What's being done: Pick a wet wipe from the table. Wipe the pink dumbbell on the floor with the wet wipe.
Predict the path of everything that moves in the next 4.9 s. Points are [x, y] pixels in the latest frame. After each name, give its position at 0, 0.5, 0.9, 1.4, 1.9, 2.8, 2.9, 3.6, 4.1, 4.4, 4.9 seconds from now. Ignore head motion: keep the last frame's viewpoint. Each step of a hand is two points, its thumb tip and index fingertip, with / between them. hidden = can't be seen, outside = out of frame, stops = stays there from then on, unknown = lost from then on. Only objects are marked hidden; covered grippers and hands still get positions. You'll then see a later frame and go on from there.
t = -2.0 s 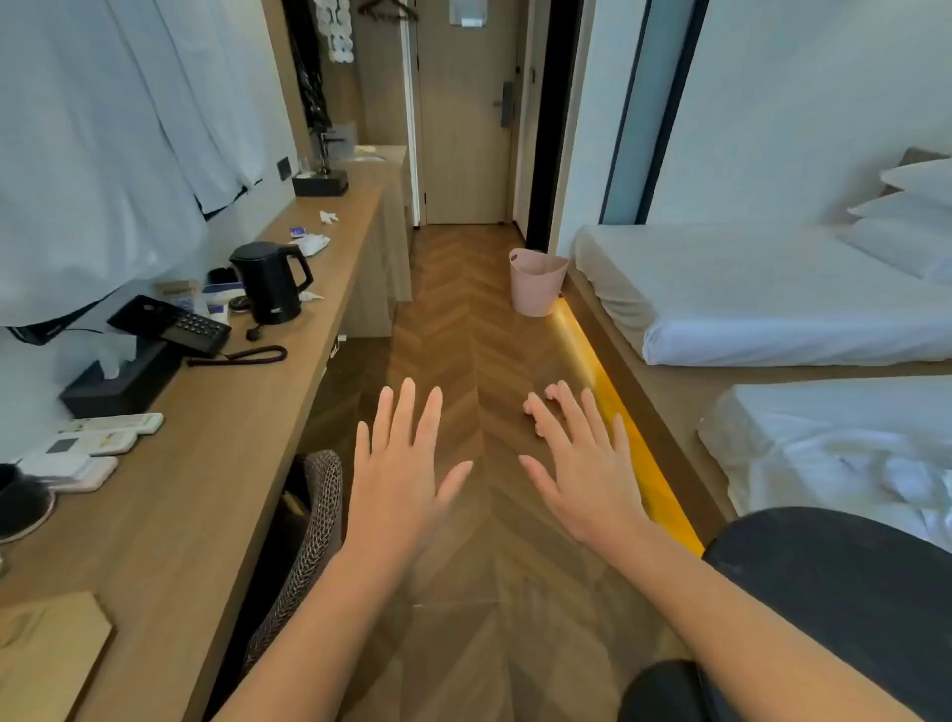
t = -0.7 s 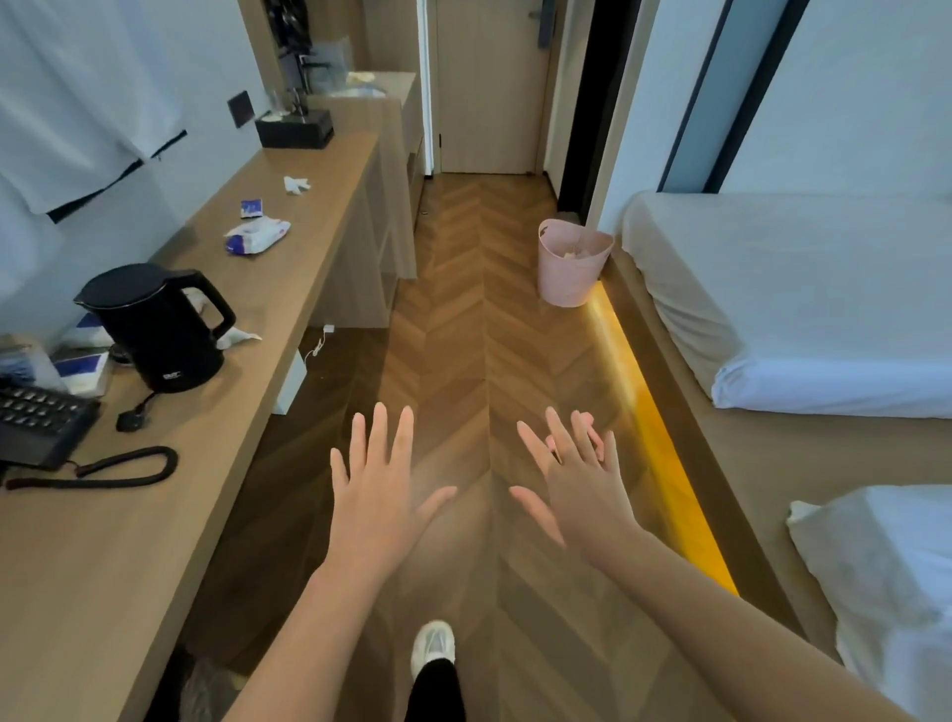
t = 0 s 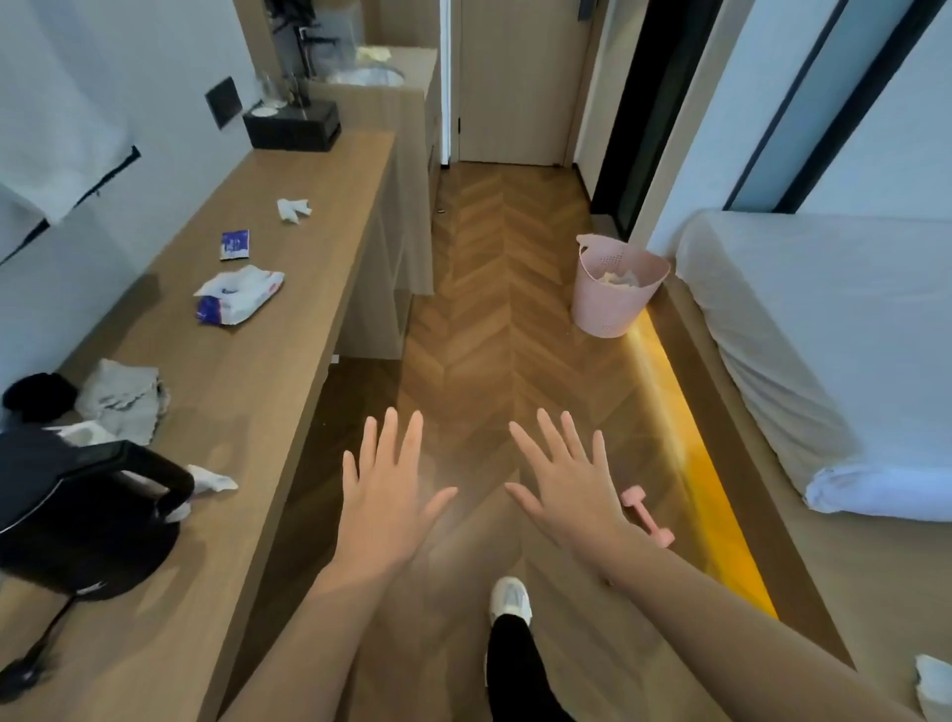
white wet wipe: [245, 290] [245, 290] [245, 290] [245, 290] [245, 290] [247, 259] [253, 263] [340, 255] [491, 279] [586, 339] [693, 362]
left hand: [459, 477]/[412, 406] [398, 317]/[352, 282] [328, 294]/[284, 273] [265, 278]/[231, 276] [236, 281]/[206, 289] [230, 267]/[228, 259] [236, 267]/[231, 259] [315, 237]/[320, 245] [483, 251]/[481, 262] [584, 304]/[578, 313] [702, 332]/[694, 337]
right hand: [505, 475]/[513, 417] [450, 304]/[443, 270] [369, 274]/[357, 249] [301, 260]/[284, 244] [254, 268]/[236, 265] [248, 251]/[241, 246] [256, 257]/[249, 257] [342, 243]/[340, 249] [507, 261]/[506, 280] [609, 324]/[598, 344] [720, 357]/[707, 367]

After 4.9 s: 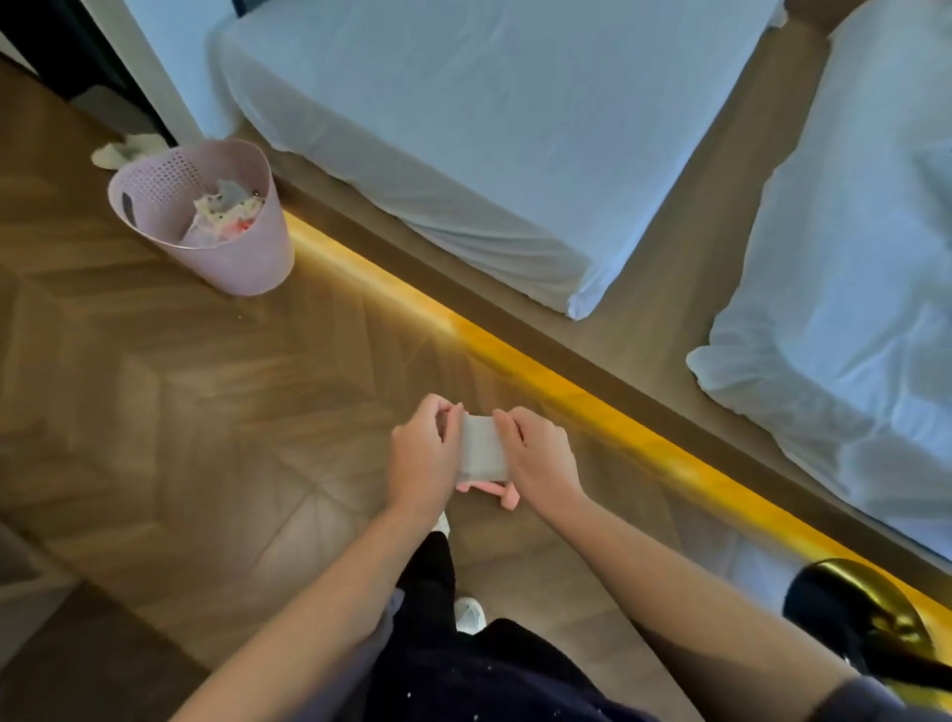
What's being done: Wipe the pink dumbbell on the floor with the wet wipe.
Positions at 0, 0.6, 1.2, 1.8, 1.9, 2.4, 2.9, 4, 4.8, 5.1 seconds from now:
white wet wipe: [479, 448] [453, 316] [503, 348] [494, 413] [487, 419] [472, 447] [537, 418] [441, 471] [538, 474] [548, 475]
pink dumbbell: [488, 488] [488, 488] [488, 488] [488, 488] [488, 488] [488, 488] [488, 488] [486, 489] [595, 479] [588, 462]
left hand: [454, 406]/[455, 428] [421, 286]/[430, 295] [469, 353]/[499, 355] [475, 437]/[492, 431] [470, 445]/[487, 437] [468, 468]/[473, 467] [538, 440]/[546, 438] [473, 474]/[471, 483] [566, 461]/[565, 479] [563, 452]/[562, 466]
right hand: [499, 413]/[498, 441] [456, 275]/[463, 301] [482, 319]/[506, 330] [468, 411]/[489, 408] [461, 416]/[483, 404] [455, 450]/[473, 437] [534, 417]/[539, 421] [440, 469]/[435, 471] [540, 468]/[550, 478] [548, 466]/[561, 470]

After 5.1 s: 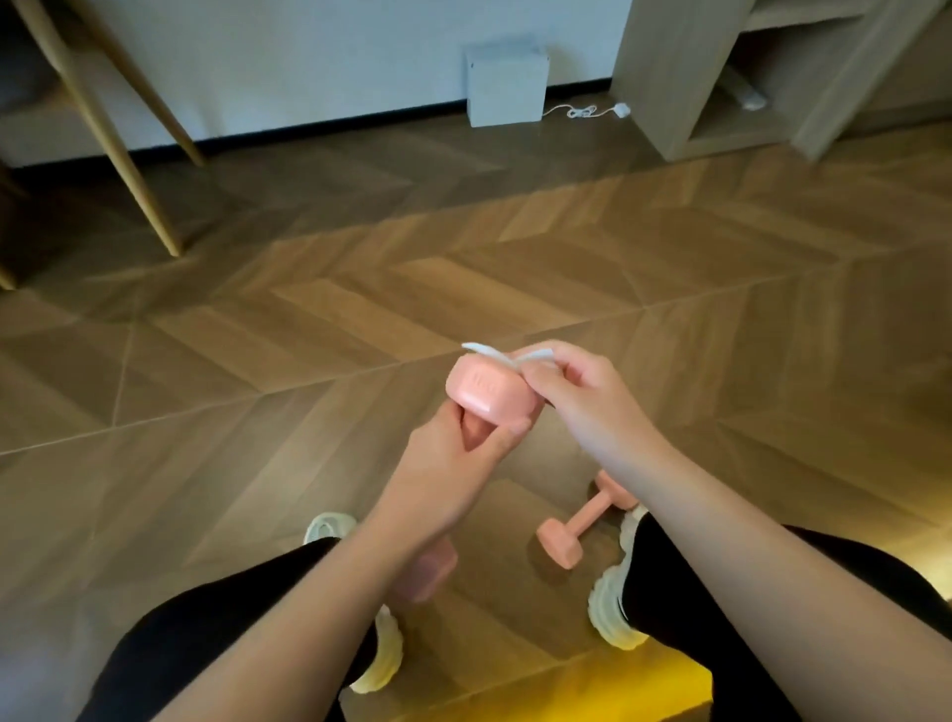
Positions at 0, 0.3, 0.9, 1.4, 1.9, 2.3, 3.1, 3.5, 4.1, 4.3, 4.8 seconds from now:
white wet wipe: [509, 356] [481, 322] [486, 330] [499, 324] [508, 327] [532, 333] [526, 327] [522, 330] [522, 338] [511, 337] [504, 341]
pink dumbbell: [460, 462] [443, 401] [428, 385] [444, 378] [451, 393] [455, 393] [450, 370] [440, 369] [436, 377] [438, 376] [437, 385]
left hand: [525, 417]/[495, 416] [525, 392]/[487, 379] [519, 394]/[482, 393] [521, 381]/[486, 389] [518, 370]/[489, 383] [517, 367]/[489, 390] [517, 364]/[490, 371] [519, 385]/[484, 374] [526, 408]/[484, 384] [524, 410]/[485, 383] [515, 386]/[475, 388]
right hand: [524, 367]/[502, 369] [512, 340]/[476, 337] [494, 380]/[473, 337] [494, 368]/[480, 342] [491, 360]/[487, 340] [496, 345]/[522, 357] [506, 342]/[504, 358] [505, 359]/[496, 337] [517, 388]/[491, 341] [515, 388]/[487, 321] [512, 366]/[482, 330]

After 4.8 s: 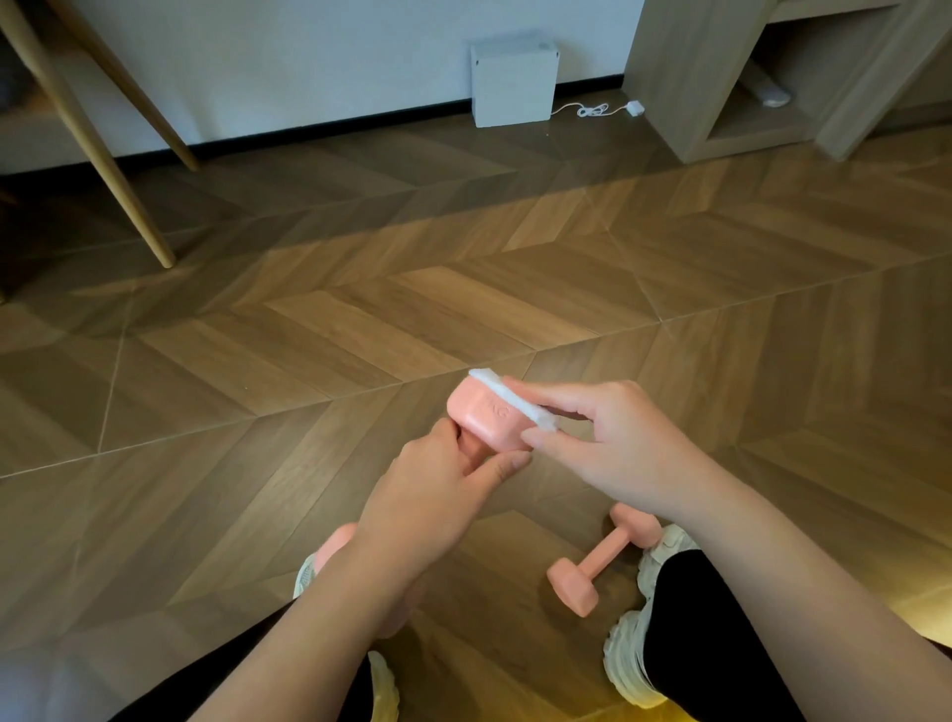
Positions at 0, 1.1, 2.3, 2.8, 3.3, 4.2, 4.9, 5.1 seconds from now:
white wet wipe: [513, 397] [540, 384] [524, 375] [545, 370] [513, 376] [543, 372] [545, 449] [554, 460]
pink dumbbell: [430, 482] [445, 475] [467, 478] [465, 475] [465, 489] [466, 482] [418, 478] [438, 464]
left hand: [527, 446]/[480, 440] [495, 406]/[482, 447] [525, 443]/[507, 488] [484, 402]/[485, 473] [490, 396]/[493, 472] [493, 415]/[480, 479] [511, 541]/[473, 476] [507, 519]/[469, 447]
right hand: [524, 426]/[488, 386] [559, 387]/[559, 453] [558, 382]/[507, 375] [568, 381]/[529, 404] [553, 395]/[504, 392] [566, 380]/[560, 438] [492, 484]/[494, 464] [496, 467]/[494, 465]

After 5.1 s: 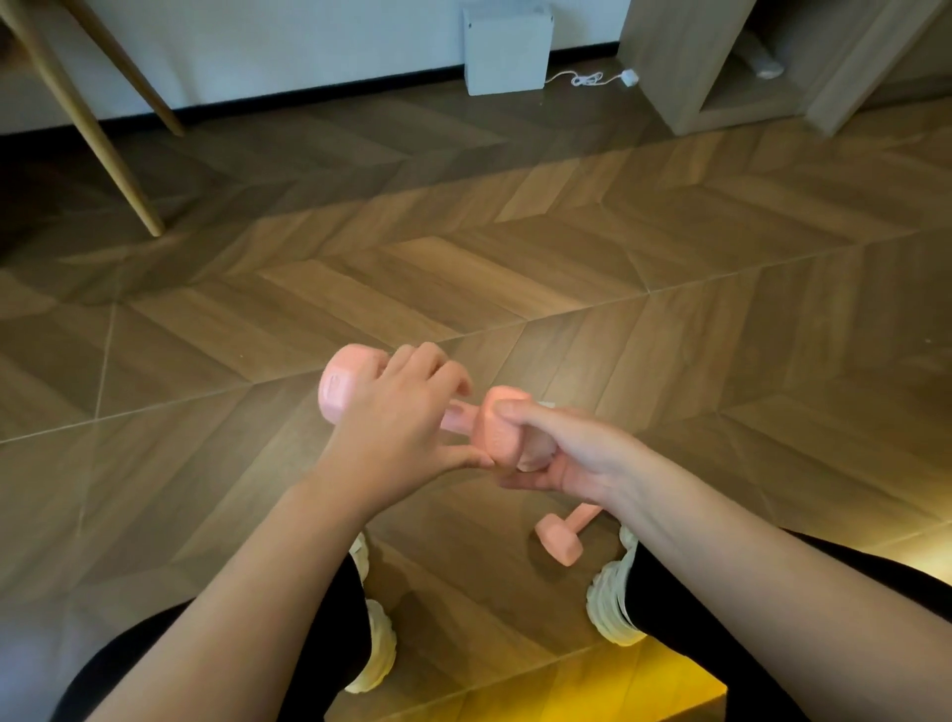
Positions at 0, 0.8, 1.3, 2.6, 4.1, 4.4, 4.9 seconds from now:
white wet wipe: [543, 408] [490, 360] [478, 336] [454, 338] [476, 371] [486, 374] [465, 387]
pink dumbbell: [434, 411] [369, 363] [357, 357] [352, 361] [366, 350] [364, 345] [364, 358]
left hand: [499, 458]/[463, 396] [386, 317]/[376, 347] [373, 310]/[358, 338] [368, 312]/[349, 340] [391, 304]/[372, 335] [392, 299]/[376, 333] [364, 304]/[346, 335]
right hand: [489, 414]/[487, 414] [439, 421]/[443, 362] [426, 424]/[432, 348] [431, 457]/[442, 330] [455, 375]/[470, 315] [458, 373]/[431, 387] [443, 397]/[439, 376]

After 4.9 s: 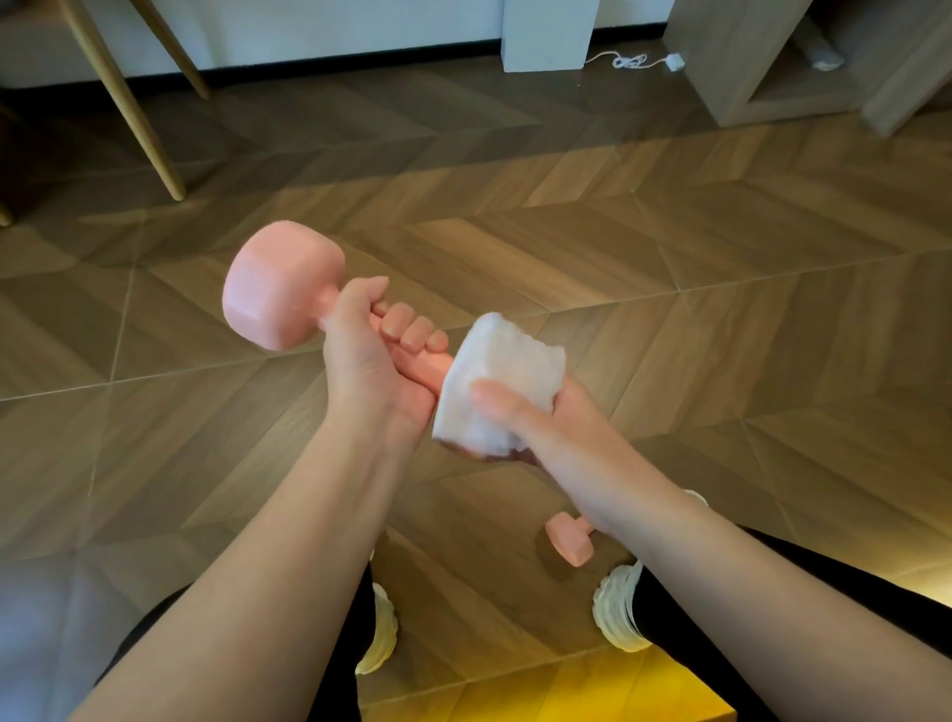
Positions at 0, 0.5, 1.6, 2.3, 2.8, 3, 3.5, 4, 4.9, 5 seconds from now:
white wet wipe: [498, 383] [500, 385] [520, 377] [523, 366] [503, 375] [522, 374] [520, 372] [517, 375] [523, 361] [514, 369]
right hand: [474, 392]/[469, 368] [469, 386]/[457, 372] [484, 389]/[461, 357] [497, 356]/[472, 351] [478, 379]/[478, 336] [493, 376]/[472, 357] [498, 353]/[471, 360] [484, 366]/[463, 364] [498, 356]/[462, 363] [481, 376]/[461, 361]

